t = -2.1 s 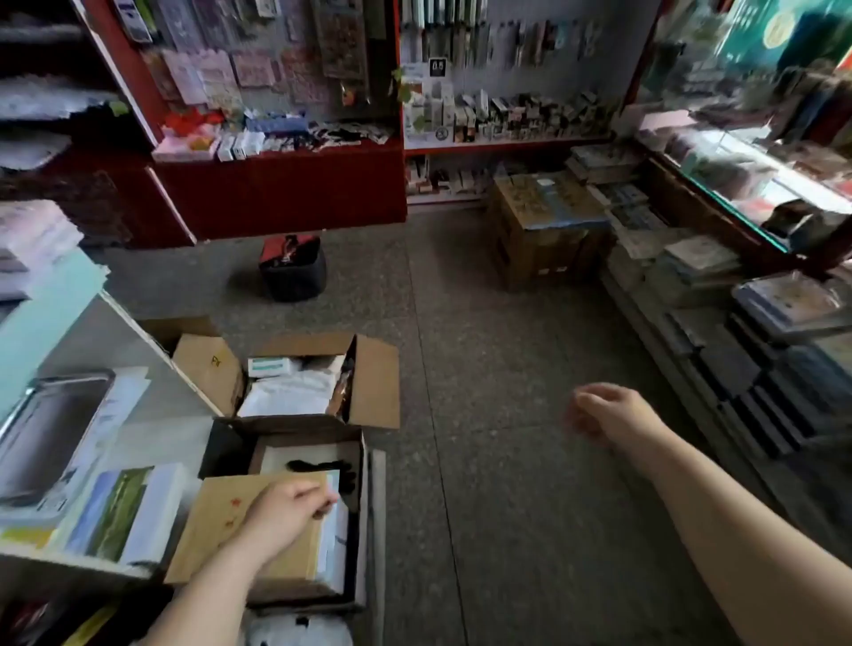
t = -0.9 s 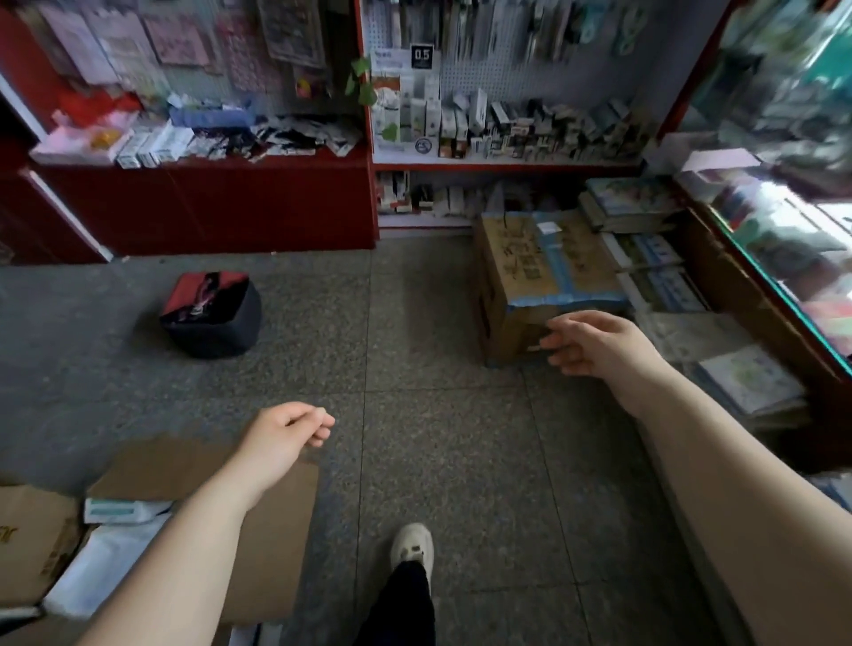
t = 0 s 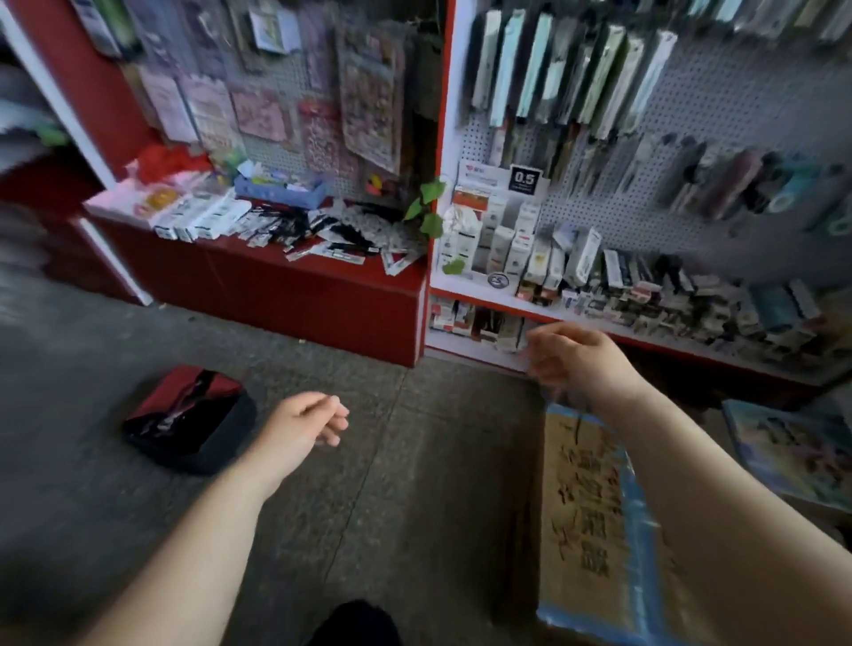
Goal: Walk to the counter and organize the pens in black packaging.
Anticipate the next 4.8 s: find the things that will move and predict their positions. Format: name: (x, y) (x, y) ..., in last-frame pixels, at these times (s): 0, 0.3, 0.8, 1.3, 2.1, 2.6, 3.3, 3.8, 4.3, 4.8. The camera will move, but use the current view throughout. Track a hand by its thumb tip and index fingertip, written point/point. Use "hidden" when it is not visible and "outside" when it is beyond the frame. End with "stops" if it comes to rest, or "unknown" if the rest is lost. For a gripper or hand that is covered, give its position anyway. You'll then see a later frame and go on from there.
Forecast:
left hand: (333, 392)/(349, 410) (276, 270)/(286, 277) (195, 194)/(200, 190) (148, 129)/(149, 127) (139, 117)/(135, 114) (232, 162)/(230, 162) (258, 216)/(263, 216) (249, 218)/(260, 221) (237, 232)/(235, 216) (251, 225)/(249, 214)
right hand: (533, 327)/(523, 337) (407, 217)/(398, 228) (272, 143)/(264, 147) (191, 96)/(184, 93) (192, 108)/(180, 106) (285, 154)/(278, 153) (294, 203)/(287, 203) (298, 216)/(298, 215) (276, 237)/(298, 226) (288, 230)/(299, 222)

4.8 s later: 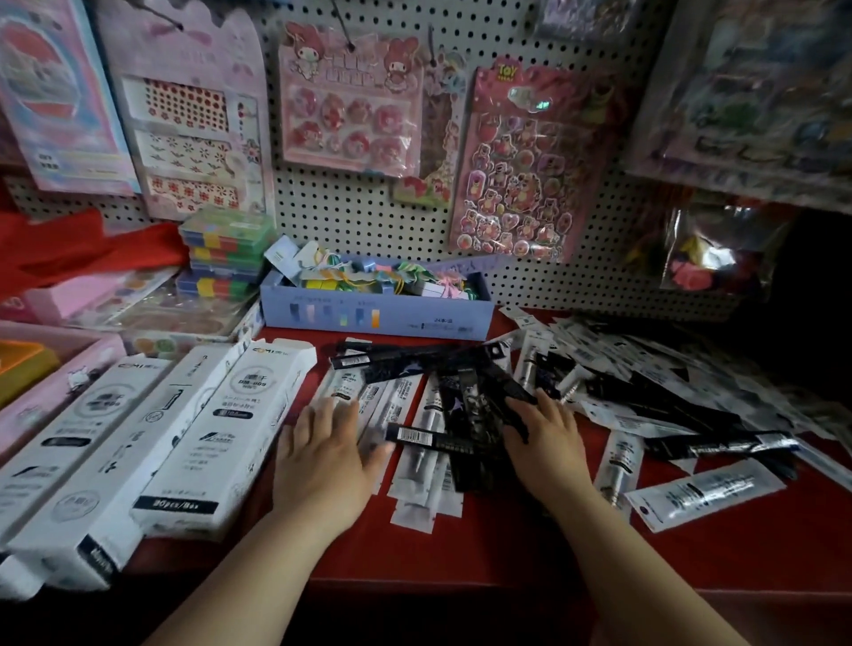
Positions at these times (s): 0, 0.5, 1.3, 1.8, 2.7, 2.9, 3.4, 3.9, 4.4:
bunch of black-packaged pens: (450, 400) (450, 400) (450, 400) (450, 400) (450, 400) (441, 401) (437, 386) (438, 367) (466, 385)
left hand: (384, 424)/(354, 380) (401, 413)/(336, 337) (412, 368)/(394, 336) (373, 450)/(357, 408) (440, 438)/(416, 361) (430, 417)/(410, 367) (391, 395)/(389, 405) (376, 354)/(370, 357) (408, 366)/(385, 348)
right hand: (500, 417)/(509, 381) (499, 378)/(490, 360) (489, 379)/(492, 356) (540, 472)/(561, 424) (502, 424)/(498, 391) (491, 410)/(512, 373) (484, 421)/(507, 381) (512, 406)/(508, 425) (535, 426)/(548, 447)

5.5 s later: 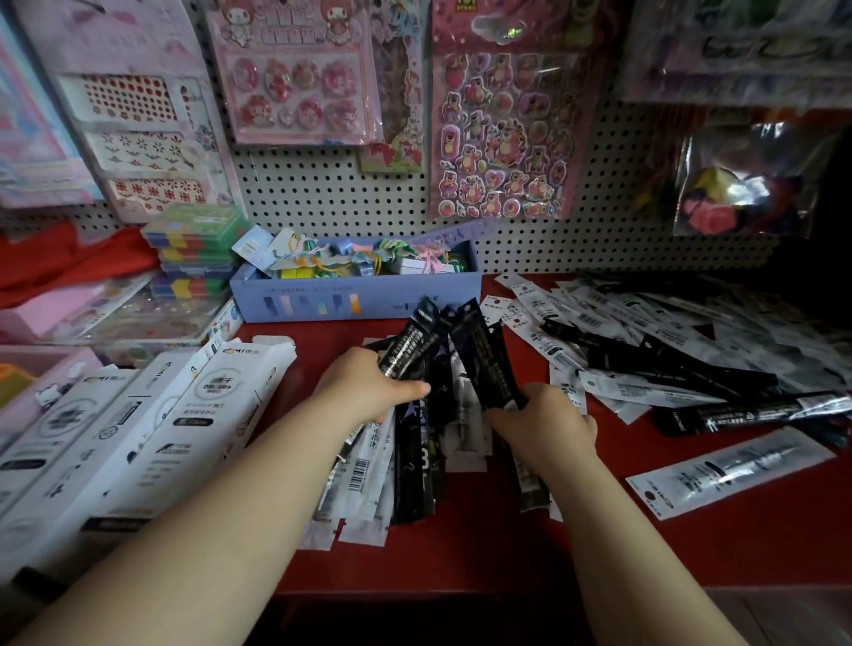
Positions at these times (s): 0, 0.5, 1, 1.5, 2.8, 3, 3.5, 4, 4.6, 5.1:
bunch of black-packaged pens: (450, 380) (447, 359) (401, 365) (422, 363) (451, 363) (458, 369) (461, 370) (457, 372) (415, 388) (349, 413)
left hand: (429, 382)/(395, 389) (397, 361)/(390, 372) (385, 327)/(402, 332) (456, 325)/(458, 311) (525, 369)/(510, 333) (517, 354)/(509, 292) (521, 349)/(516, 325) (498, 367)/(506, 338) (440, 328)/(461, 321) (367, 338)/(391, 373)
right hand: (491, 403)/(509, 417) (500, 374)/(507, 382) (407, 386)/(405, 390) (419, 406)/(407, 398) (415, 437)/(423, 406) (419, 431)/(436, 389) (425, 428)/(432, 409) (437, 449)/(436, 447) (403, 436)/(400, 435) (321, 470)/(315, 476)

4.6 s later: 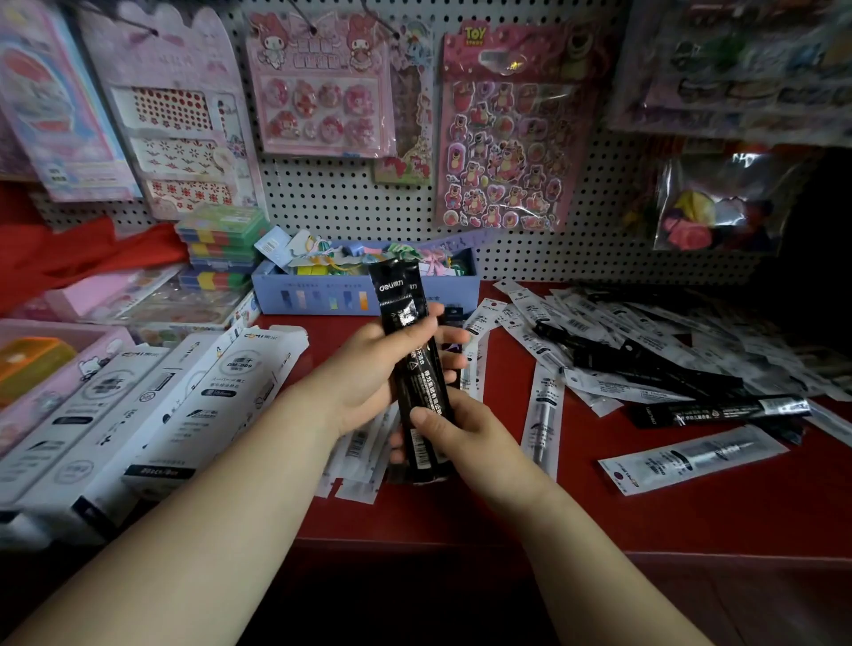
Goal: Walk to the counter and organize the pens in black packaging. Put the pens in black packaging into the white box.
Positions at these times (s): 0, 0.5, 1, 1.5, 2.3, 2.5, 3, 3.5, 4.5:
white cardboard pen box: (218, 410) (218, 410) (232, 408) (258, 413) (363, 406) (368, 401) (357, 401) (353, 405) (254, 403)
bunch of black-packaged pens: (415, 370) (350, 389) (382, 371) (421, 364) (566, 312) (536, 313) (495, 345) (470, 357) hidden
small bunch of black-packaged pens: (411, 447) (411, 447) (411, 447) (411, 447) (411, 447) (411, 447) (411, 447) (411, 447) (449, 397)
left hand: (439, 315)/(457, 311) (377, 320)/(396, 350) (276, 377)/(254, 346) (286, 405)/(249, 341) (341, 441)/(369, 352) (356, 433)/(376, 342) (343, 437)/(358, 344) (340, 442)/(357, 358) (271, 397)/(244, 354)
right hand: (403, 408)/(401, 405) (333, 430)/(328, 433) (355, 404)/(356, 397) (392, 380)/(395, 371) (519, 315)/(524, 326) (481, 330)/(486, 329) (482, 329)/(467, 344) (488, 339)/(487, 347) (432, 418)/(437, 386)

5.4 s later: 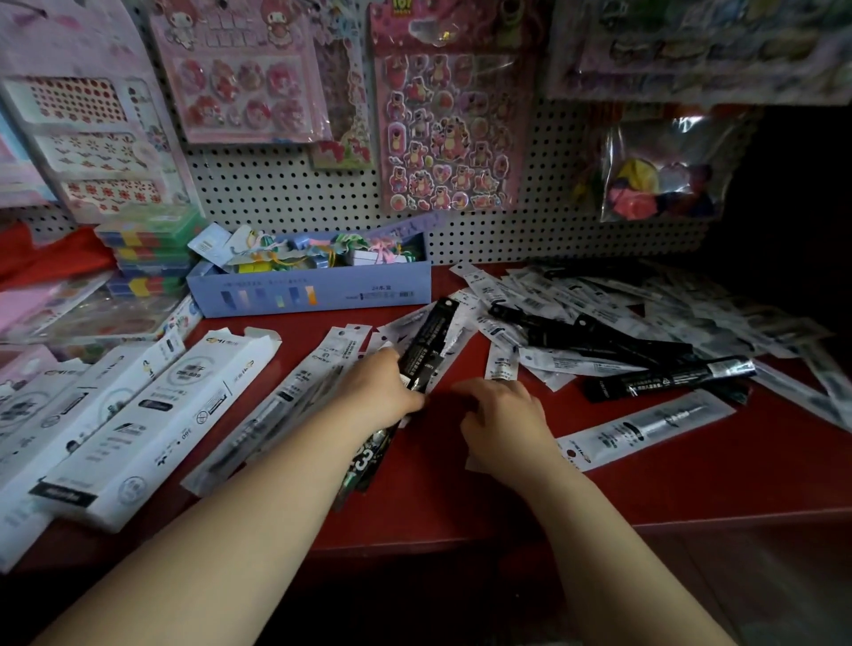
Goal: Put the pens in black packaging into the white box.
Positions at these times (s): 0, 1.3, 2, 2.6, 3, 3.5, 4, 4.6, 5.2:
white cardboard pen box: (162, 424) (162, 424) (162, 424) (162, 424) (162, 424) (162, 424) (186, 412) (258, 388) (278, 380)
small bunch of black-packaged pens: (405, 386) (395, 272) (381, 338) (399, 343) (414, 354) (357, 366) (379, 349) (462, 284) (454, 308)
left hand: (426, 396)/(401, 364) (400, 365)/(391, 338) (416, 397)/(412, 379) (418, 392)/(419, 363) (426, 400)/(430, 369) (360, 410)/(359, 387) (219, 397)/(184, 346) (276, 417)/(271, 311) (292, 414)/(285, 312)
right hand: (470, 402)/(445, 366) (368, 289)/(356, 278) (367, 293)/(365, 294) (400, 325)/(390, 321) (408, 337)/(389, 325) (354, 361)/(348, 374) (379, 340)/(376, 351) (479, 261)/(480, 287) (460, 286)/(469, 308)

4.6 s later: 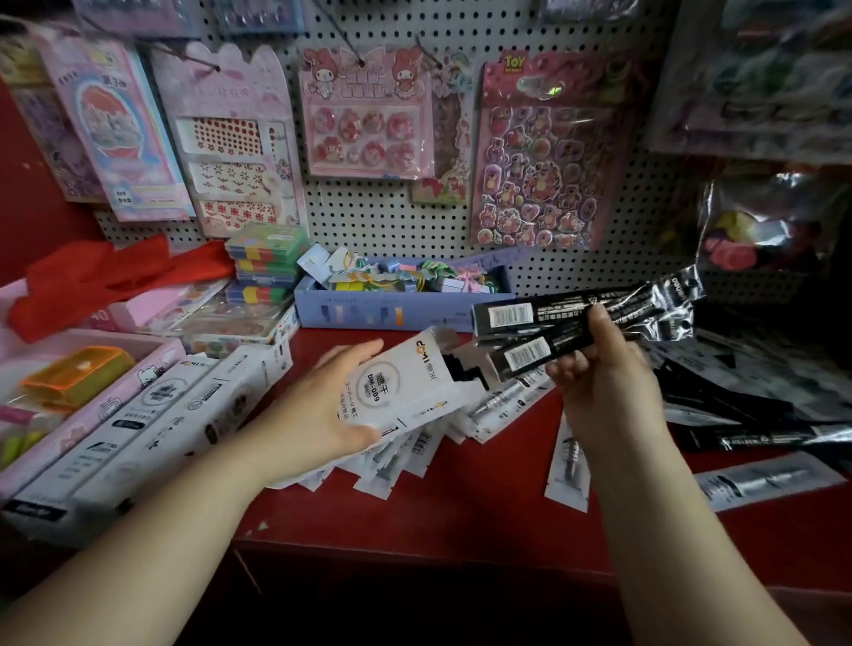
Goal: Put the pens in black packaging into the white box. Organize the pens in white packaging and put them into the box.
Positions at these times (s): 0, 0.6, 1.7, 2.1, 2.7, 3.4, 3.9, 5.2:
white cardboard pen box: (375, 397) (392, 392) (402, 395) (401, 398) (289, 412) (269, 413) stops
small bunch of black-packaged pens: (586, 324) (571, 344) (514, 357) (499, 380) hidden hidden hidden hidden
bunch of white-packaged pens: (406, 446) (406, 446) (406, 446) (406, 446) (406, 446) (439, 403) (442, 399) (450, 345)
left hand: (386, 426)/(387, 329) (398, 425)/(400, 331) (405, 428)/(413, 332) (409, 433)/(416, 340) (315, 401)/(280, 343) (416, 405)/(375, 370) (434, 417)/(401, 369) (458, 379)/(460, 357)
right hand: (588, 302)/(588, 326) (565, 322)/(576, 345) (536, 335)/(543, 347) (494, 354)/(491, 363) (426, 442)/(420, 399) (487, 417)/(487, 385) (474, 418)/(453, 397) (442, 311)/(440, 291)

